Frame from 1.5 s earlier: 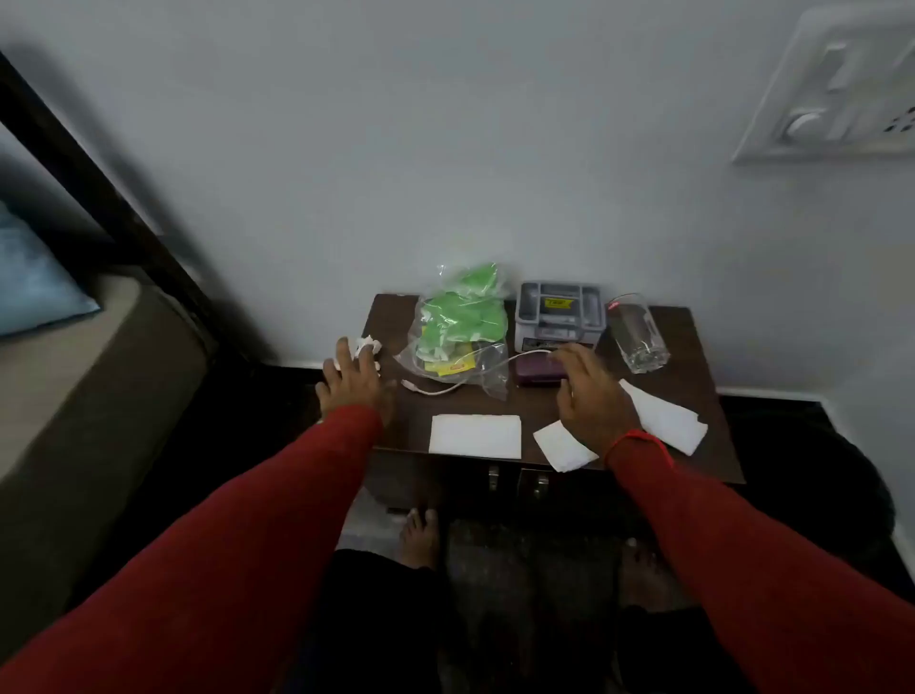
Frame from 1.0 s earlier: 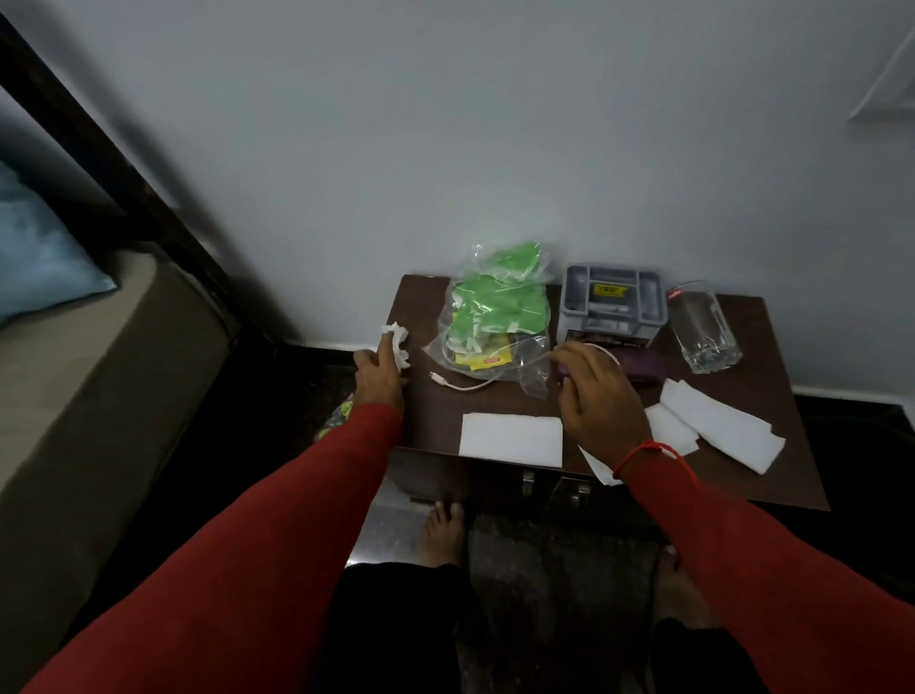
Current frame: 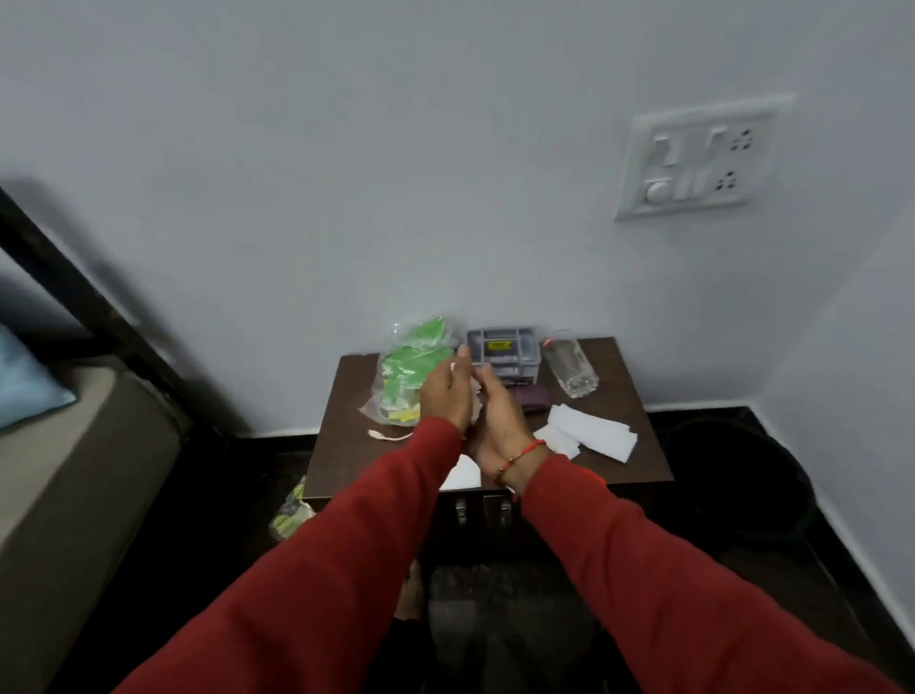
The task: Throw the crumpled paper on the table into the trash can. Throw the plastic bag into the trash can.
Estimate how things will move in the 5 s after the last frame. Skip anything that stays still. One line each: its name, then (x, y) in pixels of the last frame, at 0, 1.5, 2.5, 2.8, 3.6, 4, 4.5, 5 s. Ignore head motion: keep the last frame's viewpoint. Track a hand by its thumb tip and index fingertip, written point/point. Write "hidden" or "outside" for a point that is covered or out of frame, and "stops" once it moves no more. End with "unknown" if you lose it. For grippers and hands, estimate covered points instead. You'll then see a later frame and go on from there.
crumpled white paper: (473, 393) (739, 486) (700, 491) (700, 491) (700, 491) (700, 491) hidden hidden
clear plastic bag with green and yellow print: (410, 372) (410, 372) (410, 372) (410, 372) (410, 372) (390, 387) (588, 346) (756, 442)
left hand: (462, 352)/(474, 381) (728, 405)/(727, 419) (651, 384)/(660, 371) (505, 405)/(513, 396) (388, 403)/(387, 408) (335, 383)/(340, 381) (560, 339)/(566, 320) (734, 450)/(739, 444)
right hand: (479, 369)/(454, 380) (760, 473)/(757, 483) (705, 400)/(705, 401) (609, 391)/(603, 390) (447, 403)/(442, 397) (398, 366)/(435, 326) (576, 351)/(596, 329) (765, 440)/(783, 437)

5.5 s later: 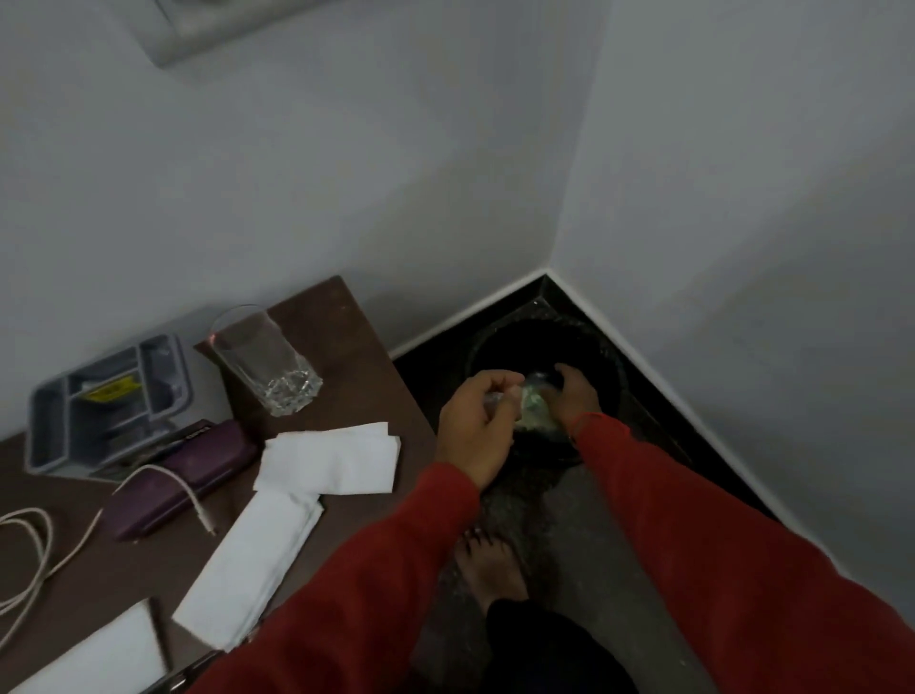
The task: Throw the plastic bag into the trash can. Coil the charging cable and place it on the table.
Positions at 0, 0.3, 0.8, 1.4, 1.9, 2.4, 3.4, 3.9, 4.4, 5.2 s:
clear plastic bag with green and yellow print: (535, 409) (522, 440) stops
white charging cable: (26, 561) (26, 561) (26, 561) (26, 561) (26, 561) (12, 556) outside outside (5, 539) outside
purple glasses case: (180, 479) (180, 479) (180, 479) (180, 479) (180, 479) (180, 479) (180, 479) (180, 479) (158, 484) (64, 585)
left hand: (513, 389)/(523, 382) (486, 392)/(501, 384) (217, 495)/(241, 469) outside outside outside outside outside outside (32, 600)/(33, 562)
right hand: (539, 389)/(557, 367) (555, 363)/(550, 352) (413, 408)/(412, 399) (149, 512)/(152, 533) (165, 503)/(135, 504) (171, 477)/(182, 463) outside (40, 558)/(10, 562) (196, 501)/(160, 447) (137, 601)/(99, 532)

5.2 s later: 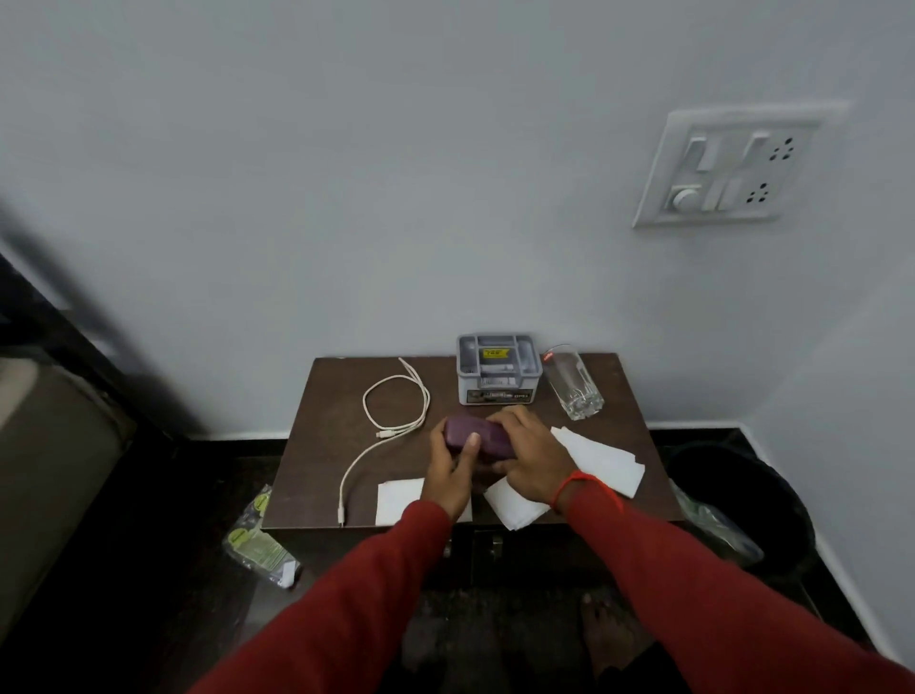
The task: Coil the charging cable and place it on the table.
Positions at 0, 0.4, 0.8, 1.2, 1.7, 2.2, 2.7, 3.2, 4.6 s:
white charging cable: (395, 406) (395, 406) (395, 406) (395, 406) (395, 406) (395, 406) (395, 406) (395, 406) (522, 300)
purple glasses case: (479, 436) (484, 464) (472, 436) (458, 434) (465, 430) (471, 426) (483, 416) (498, 423) (498, 423)
left hand: (481, 433)/(458, 419) (481, 450)/(475, 451) (477, 419)/(473, 414) (458, 420)/(465, 419) (470, 418)/(471, 418) (466, 423)/(472, 425) (454, 425)/(457, 426) (376, 417)/(386, 407) (465, 196)/(467, 243)
right hand: (494, 468)/(488, 422) (508, 486)/(499, 446) (474, 470)/(483, 429) (466, 448)/(468, 419) (479, 433)/(475, 434) (479, 435)/(487, 416) (496, 432)/(494, 402) (406, 401)/(423, 376) (485, 206)/(459, 193)

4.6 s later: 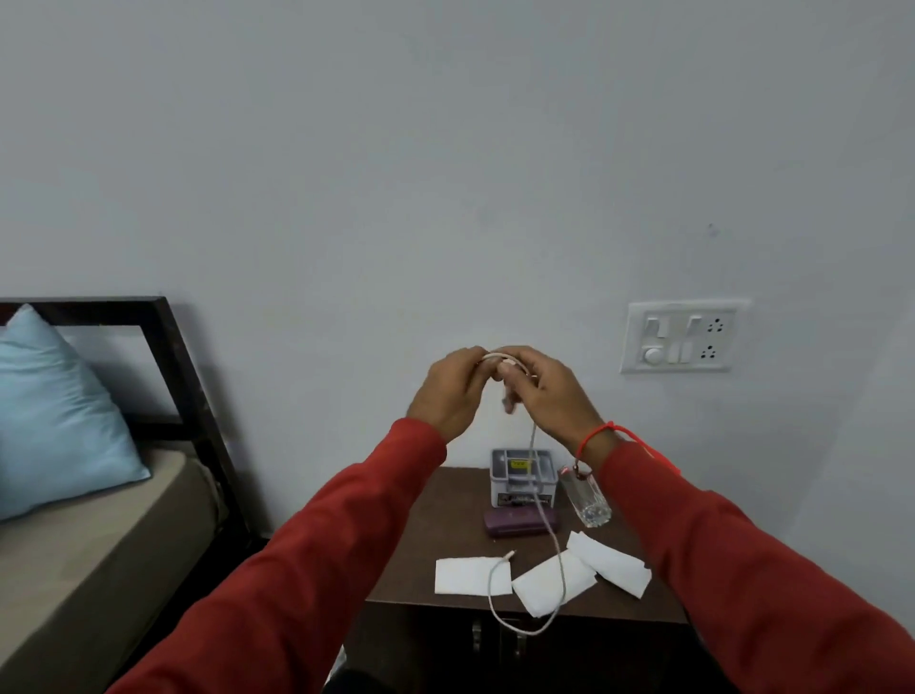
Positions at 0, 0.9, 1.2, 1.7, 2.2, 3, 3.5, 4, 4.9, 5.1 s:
white charging cable: (526, 415) (523, 361) (510, 374) (550, 375) (550, 371) (491, 316) (533, 370) (494, 350) (530, 394) (526, 387)
left hand: (493, 361)/(494, 383) (474, 292)/(497, 289) (490, 295)/(497, 282) (552, 323)/(555, 353) (533, 351)/(521, 389) (515, 304)/(511, 336) (543, 319)/(555, 355) (523, 345)/(515, 375) (540, 353)/(517, 394) (530, 342)/(514, 387)
right hand: (502, 366)/(490, 360) (525, 375)/(516, 393) (518, 385)/(510, 400) (558, 336)/(554, 361) (534, 377)/(545, 378) (530, 383)/(526, 386) (560, 370)/(555, 399) (536, 391)/(534, 390) (555, 372)/(538, 364) (543, 370)/(528, 353)

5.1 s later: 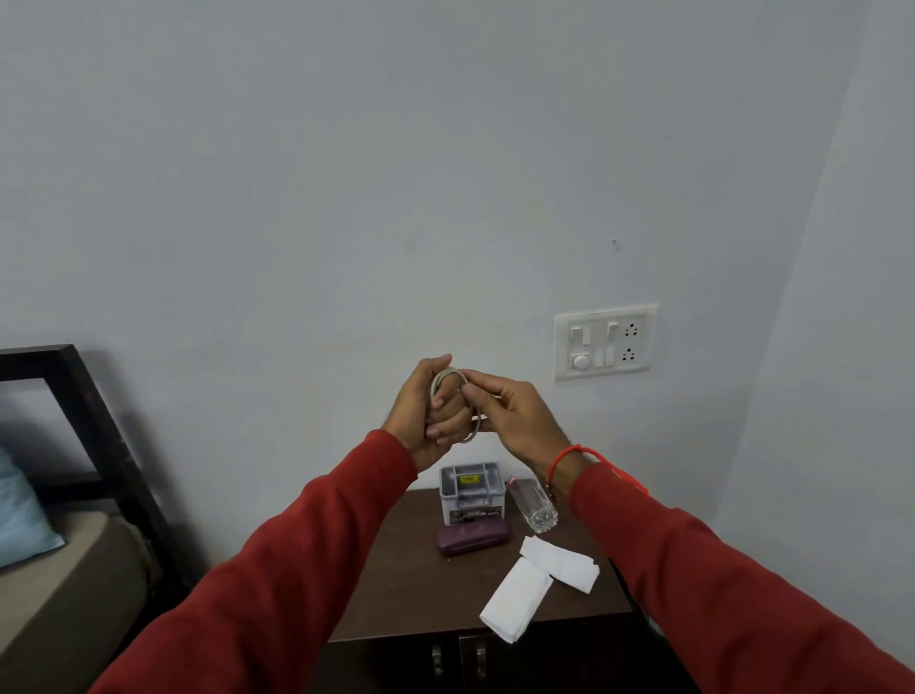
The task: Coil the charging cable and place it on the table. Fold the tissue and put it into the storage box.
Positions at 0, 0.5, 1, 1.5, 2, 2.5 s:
white charging cable: (455, 403) (438, 416) (441, 453) (413, 490) (409, 516) (406, 516)
left hand: (453, 361)/(438, 405) (439, 361)/(421, 406) (428, 431)/(435, 440) (401, 478)/(407, 477) (397, 504)/(398, 502) (406, 499)/(397, 490)
right hand: (468, 386)/(453, 371) (455, 394)/(439, 383) (455, 435)/(444, 428) (440, 491)/(432, 477) (458, 506)/(449, 500) (479, 496)/(469, 491)

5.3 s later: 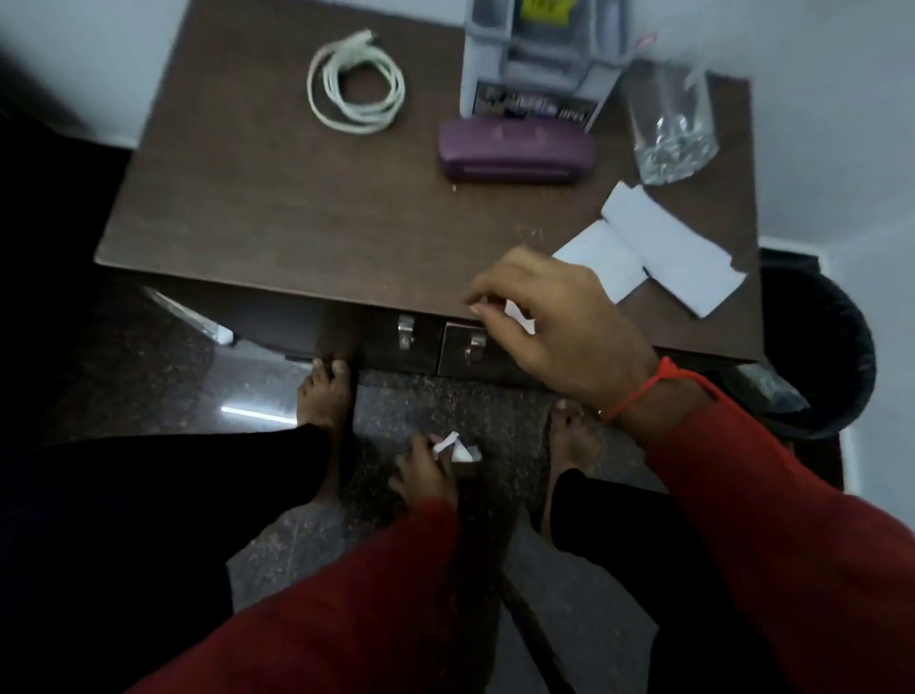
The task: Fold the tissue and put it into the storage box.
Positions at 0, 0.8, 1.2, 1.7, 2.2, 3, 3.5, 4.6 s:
white folded tissue: (456, 449) (592, 220) (589, 255) (511, 219) (533, 183) (554, 161) (566, 165) (574, 181)
white folded tissue: (596, 265) (596, 265) (596, 265) (542, 237) (562, 191) (587, 162) (590, 164) (593, 179)
white folded tissue: (672, 249) (672, 249) (661, 242) (658, 209) (614, 185) (641, 165) (619, 178) (598, 188)
left hand: (446, 452)/(439, 451) (626, 248)/(563, 159) (603, 283)/(556, 241) (528, 191)/(514, 179) (550, 163)/(543, 140) (560, 124)/(564, 120) (544, 135)/(564, 112) (584, 105)/(588, 132)
right hand: (485, 301)/(477, 298) (700, 236)/(709, 203) (658, 258)/(695, 211) (656, 207)/(665, 192) (622, 159)/(615, 142) (653, 135)/(643, 115) (607, 156)/(611, 128) (593, 143)/(610, 116)

